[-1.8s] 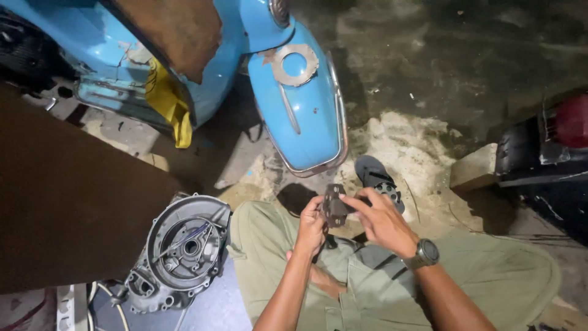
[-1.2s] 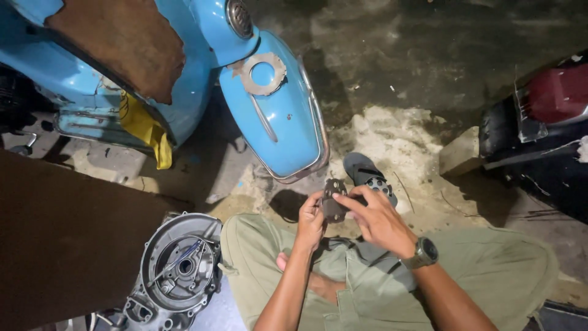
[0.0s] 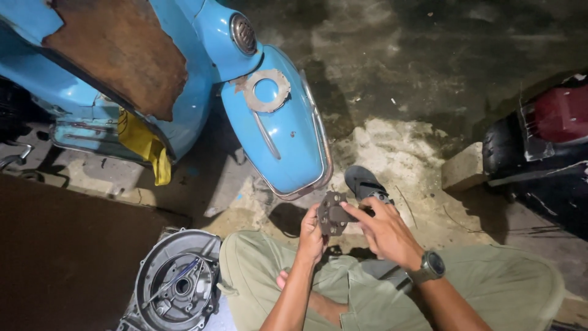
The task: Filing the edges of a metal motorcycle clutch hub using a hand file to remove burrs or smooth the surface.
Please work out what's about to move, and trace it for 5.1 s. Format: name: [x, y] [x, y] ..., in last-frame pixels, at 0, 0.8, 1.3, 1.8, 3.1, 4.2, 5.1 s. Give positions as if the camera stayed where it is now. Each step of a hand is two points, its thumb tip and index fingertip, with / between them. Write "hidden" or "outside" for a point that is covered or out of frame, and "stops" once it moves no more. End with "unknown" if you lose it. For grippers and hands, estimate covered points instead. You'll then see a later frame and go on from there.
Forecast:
flat dark metal hand file: [355, 214] [361, 212] [360, 222] [358, 219] [361, 221] [368, 219] [360, 221]

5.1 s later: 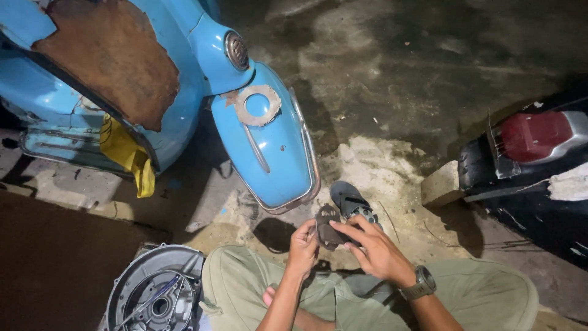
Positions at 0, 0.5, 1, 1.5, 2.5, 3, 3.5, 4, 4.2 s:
flat dark metal hand file: [347, 234] [352, 233] [345, 235] [347, 233] [338, 239] [342, 232] [345, 231] [336, 239] [350, 223]
right hand: [352, 247]/[333, 224] [356, 242]/[339, 220] [347, 246]/[331, 226] [351, 241]/[334, 226] [346, 248]/[326, 231] [353, 239]/[332, 225] [359, 241]/[333, 222] [345, 247]/[322, 232] [358, 234]/[340, 216]

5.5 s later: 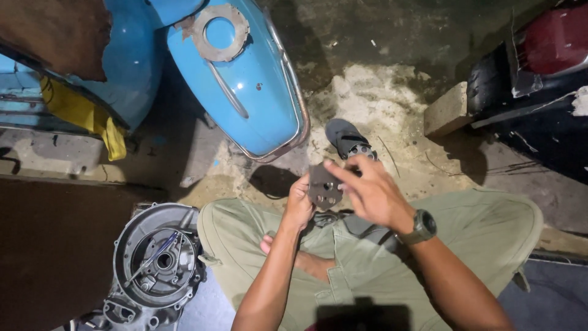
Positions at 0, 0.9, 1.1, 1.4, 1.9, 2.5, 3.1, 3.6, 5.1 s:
flat dark metal hand file: [342, 174] [332, 186] [348, 173] [343, 178] [347, 173] [333, 191] [347, 172] [338, 182] [347, 172]
right hand: [349, 184]/[325, 165] [340, 193]/[320, 174] [349, 180]/[333, 157] [344, 183]/[329, 164] [348, 183]/[334, 157] [337, 195]/[319, 175] [348, 182]/[334, 156] [340, 190]/[323, 170] [347, 181]/[335, 155]

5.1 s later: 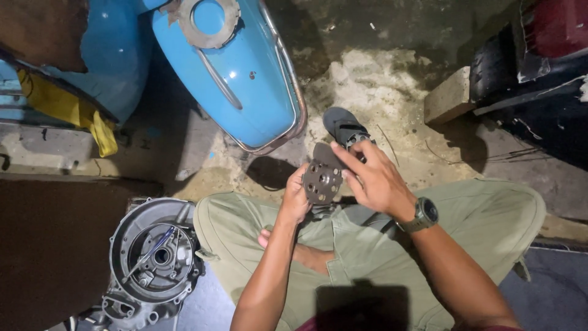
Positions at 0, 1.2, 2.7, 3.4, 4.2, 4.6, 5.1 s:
round metal clutch hub with holes: [322, 180] [314, 178] [311, 172] [314, 174] [305, 166] [280, 184] [238, 206]
flat dark metal hand file: [345, 164] [336, 165] [314, 189] [328, 172] [335, 178] [308, 193] [268, 210]
left hand: [317, 175]/[321, 174] [309, 174]/[314, 173] [305, 168]/[313, 165] [306, 165]/[313, 163] [300, 165]/[298, 159] [283, 184]/[276, 176] [233, 208]/[230, 200]
right hand: [346, 173]/[333, 146] [338, 176]/[325, 149] [319, 195]/[304, 173] [328, 184]/[315, 160] [337, 179]/[324, 168] [315, 197]/[299, 185] [269, 213]/[255, 202]

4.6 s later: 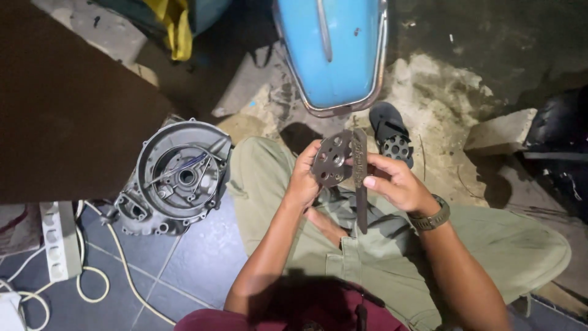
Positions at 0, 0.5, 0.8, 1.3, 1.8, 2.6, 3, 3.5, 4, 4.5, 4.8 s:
round metal clutch hub with holes: [334, 159] [290, 163] [290, 149] [297, 145] [311, 146] [327, 141] [336, 130] [391, 138] [398, 146] [394, 135] [387, 147]
flat dark metal hand file: [360, 178] [320, 178] [319, 166] [327, 164] [338, 168] [350, 161] [358, 148] [413, 161] [424, 164] [414, 164] [407, 176]
blue pen and thin metal tools bunch: [187, 165] [187, 165] [187, 165] [188, 158] [211, 156] [180, 134] [158, 38] hidden hidden hidden hidden
left hand: [336, 160]/[333, 150] [281, 164]/[283, 155] [205, 166]/[201, 153] [183, 168]/[180, 161] [213, 167]/[205, 164] [189, 137]/[198, 132] [169, 42]/[179, 41] [160, 5]/[165, 11] [172, 10]/[171, 21] [203, 74]/[194, 64] [348, 127]/[350, 116]
right hand: [366, 184]/[353, 167] [321, 182]/[308, 166] [320, 171]/[309, 149] [328, 168]/[318, 146] [334, 171]/[325, 152] [348, 165]/[340, 146] [358, 153]/[350, 136] [419, 163]/[410, 150] [430, 175]/[423, 155] [422, 165]/[413, 147] [410, 174]/[401, 160]

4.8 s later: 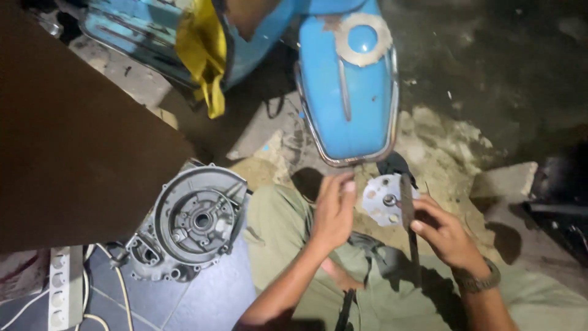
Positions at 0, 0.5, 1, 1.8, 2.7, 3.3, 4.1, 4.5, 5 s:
round metal clutch hub with holes: [389, 200] [390, 201] [387, 204] [380, 203] [379, 210] [381, 213] [387, 215] [381, 214] [381, 217]
flat dark metal hand file: [411, 228] [412, 225] [425, 214] [413, 201] [400, 214] [414, 204] [423, 204] [425, 205] [408, 212]
left hand: [350, 188]/[352, 176] [358, 177]/[387, 182] [376, 204]/[378, 197] [373, 202]/[376, 196] [378, 206]/[378, 202] [374, 209]/[377, 205] [384, 208]/[389, 203] [379, 204]/[385, 205] [378, 208]/[383, 205]
right hand: [414, 226]/[404, 212] [413, 222]/[405, 208] [424, 213]/[424, 195] [409, 208]/[412, 188] [396, 218]/[390, 203] [412, 210]/[407, 195] [418, 211]/[414, 194] [418, 211]/[413, 193] [406, 218]/[401, 202]

